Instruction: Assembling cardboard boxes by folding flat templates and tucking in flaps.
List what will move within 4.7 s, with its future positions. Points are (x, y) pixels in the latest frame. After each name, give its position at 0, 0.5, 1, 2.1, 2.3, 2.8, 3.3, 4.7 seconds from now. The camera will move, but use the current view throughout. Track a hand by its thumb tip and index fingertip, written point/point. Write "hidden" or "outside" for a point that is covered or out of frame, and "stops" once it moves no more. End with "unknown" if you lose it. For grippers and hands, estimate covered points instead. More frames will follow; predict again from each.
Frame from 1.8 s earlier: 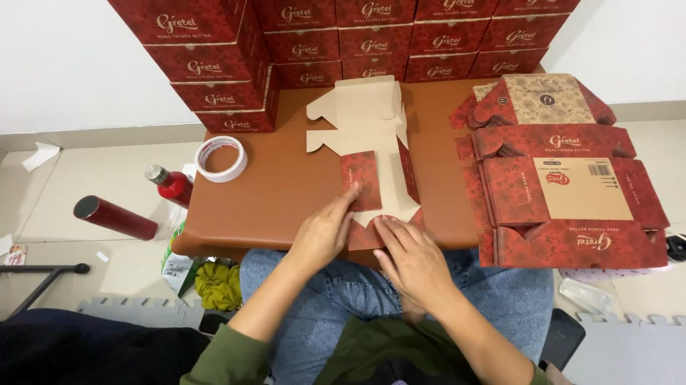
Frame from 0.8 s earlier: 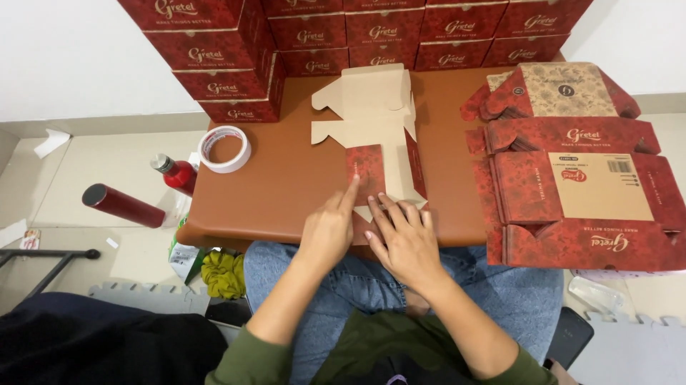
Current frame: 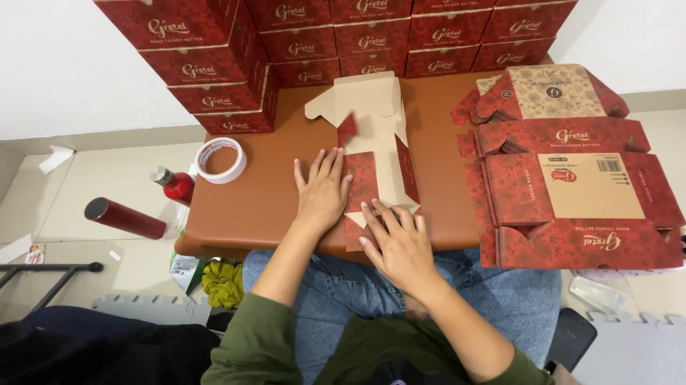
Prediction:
red patterned cardboard box: (373, 164) (373, 164) (372, 163) (375, 168) (378, 171) (367, 183) (369, 182) (358, 181)
left hand: (349, 177)/(341, 154) (348, 159)/(341, 139) (357, 154)/(349, 130) (353, 110)/(350, 94) (344, 116)/(333, 101) (292, 202)/(276, 201) (390, 202)/(393, 184) (396, 217)/(404, 223)
right hand: (361, 239)/(361, 206) (360, 239)/(361, 206) (360, 238)/(360, 206) (376, 249)/(369, 224) (406, 257)/(398, 232) (476, 227)/(474, 199) (468, 224)/(475, 193) (460, 196)/(447, 185)

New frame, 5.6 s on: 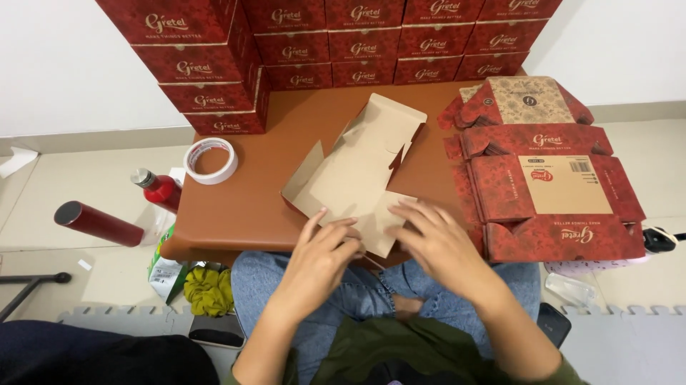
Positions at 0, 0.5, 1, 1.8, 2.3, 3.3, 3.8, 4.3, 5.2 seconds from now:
red patterned cardboard box: (356, 180) (347, 177) (352, 173) (349, 169) (348, 172) (366, 180) (366, 176) (373, 176) (376, 178)
left hand: (360, 254)/(355, 256) (335, 240)/(334, 235) (352, 224)/(355, 208) (343, 219)/(347, 204) (348, 221)/(353, 207) (344, 211)/(344, 210) (306, 191)/(312, 191) (351, 204)/(348, 204) (345, 225)/(337, 210)
right hand: (404, 244)/(393, 231) (365, 213)/(368, 213) (365, 205)/(363, 206) (394, 184)/(390, 184) (375, 198)/(367, 199) (383, 226)/(379, 220) (384, 223)/(385, 215) (385, 220)/(385, 212) (409, 226)/(397, 215)

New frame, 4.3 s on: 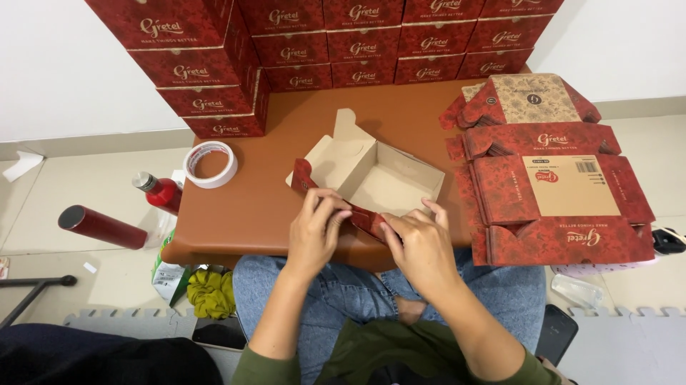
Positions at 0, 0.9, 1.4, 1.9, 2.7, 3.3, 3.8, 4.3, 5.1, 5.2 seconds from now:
red patterned cardboard box: (372, 182) (375, 184) (378, 180) (381, 178) (387, 205) (389, 200) (385, 204) (383, 203) (380, 203) (374, 199)
left hand: (349, 210)/(347, 210) (344, 232)/(336, 216) (349, 120)/(312, 96) (302, 161)/(296, 135) (333, 226)/(321, 184) (336, 226)/(342, 183) (355, 248)/(348, 225) (350, 244)/(353, 234) (343, 246)/(348, 244) (335, 239)/(342, 238)
right hand: (384, 226)/(385, 217) (409, 232)/(396, 221) (402, 115)/(414, 99) (453, 144)/(451, 114) (435, 210)/(437, 177) (437, 216)/(426, 176) (442, 221)/(437, 207) (436, 230)/(431, 228) (432, 233)/(423, 231) (426, 229)/(417, 227)

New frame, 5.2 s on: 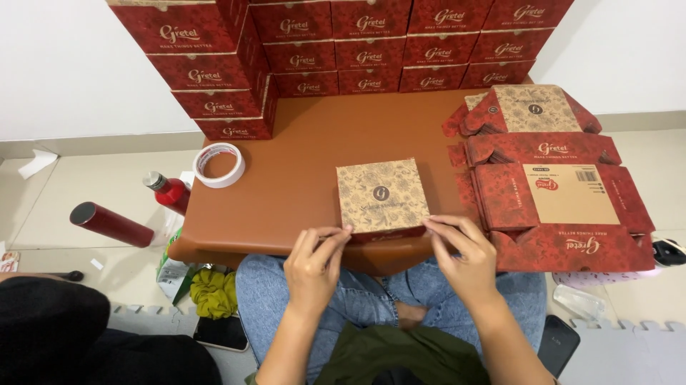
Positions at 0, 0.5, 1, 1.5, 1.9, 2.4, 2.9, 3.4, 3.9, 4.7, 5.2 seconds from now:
red patterned cardboard box: (382, 199) (370, 174) (317, 95) outside outside outside outside outside hidden hidden hidden
left hand: (343, 235)/(350, 234) (328, 219)/(321, 200) (259, 154)/(246, 126) outside outside outside (363, 254)/(351, 219) (415, 211)/(420, 182) (505, 212)/(494, 170) (516, 233)/(500, 174) (518, 232)/(500, 174)
right hand: (433, 227)/(424, 225) (403, 217)/(414, 197) (357, 147)/(367, 123) outside outside (224, 5)/outside (397, 244)/(402, 208) (424, 226)/(424, 201) (508, 247)/(535, 223) (512, 250)/(534, 226) (524, 248)/(536, 227)

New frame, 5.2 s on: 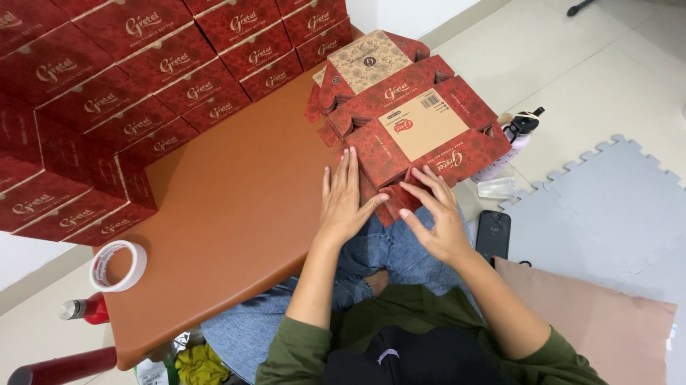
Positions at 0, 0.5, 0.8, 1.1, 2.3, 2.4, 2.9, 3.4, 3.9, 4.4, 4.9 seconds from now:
red patterned cardboard box template: (412, 113) (409, 115) (414, 113) (394, 73) (249, 206) (252, 203) (257, 202) (255, 201) (256, 201) (257, 205) (264, 239)
left hand: (389, 196)/(353, 149) (391, 197)/(351, 148) (390, 198)/(347, 147) (386, 197)/(341, 151) (227, 279)/(216, 282) (227, 271)/(206, 275) (221, 274)/(221, 262) (210, 281)/(216, 266) (205, 275)/(200, 255) (222, 275)/(214, 257) (221, 326)/(220, 313)
right hand: (399, 210)/(399, 186) (418, 194)/(401, 184) (441, 182)/(427, 169) (483, 96)/(477, 82) (307, 228)/(313, 223) (302, 218)/(312, 210) (270, 285)/(263, 244) (292, 263)/(284, 224) (234, 307)/(224, 263) (308, 244)/(307, 200) (344, 256)/(327, 244)

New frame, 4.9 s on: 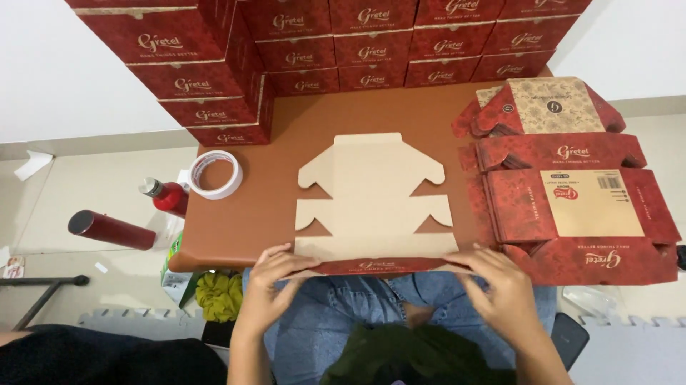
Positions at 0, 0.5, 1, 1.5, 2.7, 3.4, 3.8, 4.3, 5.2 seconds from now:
red patterned cardboard box template: (373, 217) (372, 201) (373, 199) (376, 199) (369, 207) stops
left hand: (312, 276)/(317, 263) (321, 216)/(301, 193) (314, 212)/(299, 193) (315, 213)/(300, 193) (335, 143)/(341, 120) (380, 224)/(378, 193) (379, 224)/(378, 192) (378, 223)/(377, 192) (345, 211)/(338, 196)
right hand: (459, 278)/(448, 258) (417, 230)/(425, 200) (330, 255)/(334, 212) (408, 235)/(418, 197) (387, 264)/(391, 244) (387, 185)/(403, 161) (406, 266)/(421, 228) (392, 173)/(405, 153) (430, 210)/(435, 195)

